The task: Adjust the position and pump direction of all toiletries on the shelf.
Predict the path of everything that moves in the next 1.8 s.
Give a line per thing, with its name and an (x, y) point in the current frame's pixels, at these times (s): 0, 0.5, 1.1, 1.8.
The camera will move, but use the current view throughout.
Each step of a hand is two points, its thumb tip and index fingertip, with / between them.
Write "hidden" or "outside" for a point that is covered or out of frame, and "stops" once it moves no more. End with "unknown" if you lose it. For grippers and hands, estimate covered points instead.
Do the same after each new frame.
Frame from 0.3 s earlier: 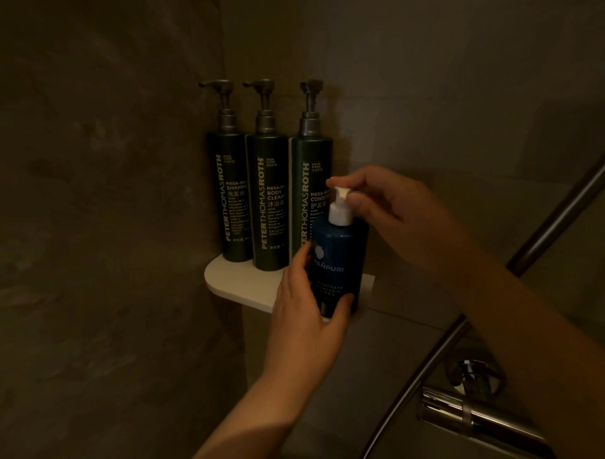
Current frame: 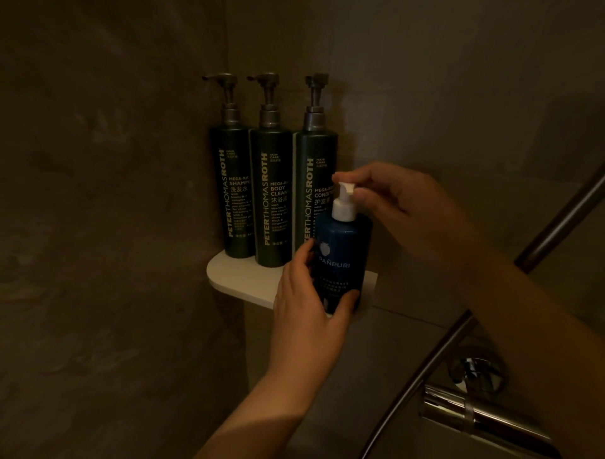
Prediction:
blue Pañpuri pump bottle: (340, 252) (343, 250) (355, 241) (354, 234)
left hand: (359, 293)/(321, 237) (343, 307)/(326, 248) (356, 312)/(344, 254) (362, 306)/(341, 250)
right hand: (353, 189)/(336, 177) (349, 286)/(377, 224) (354, 288)/(377, 241) (353, 277)/(374, 233)

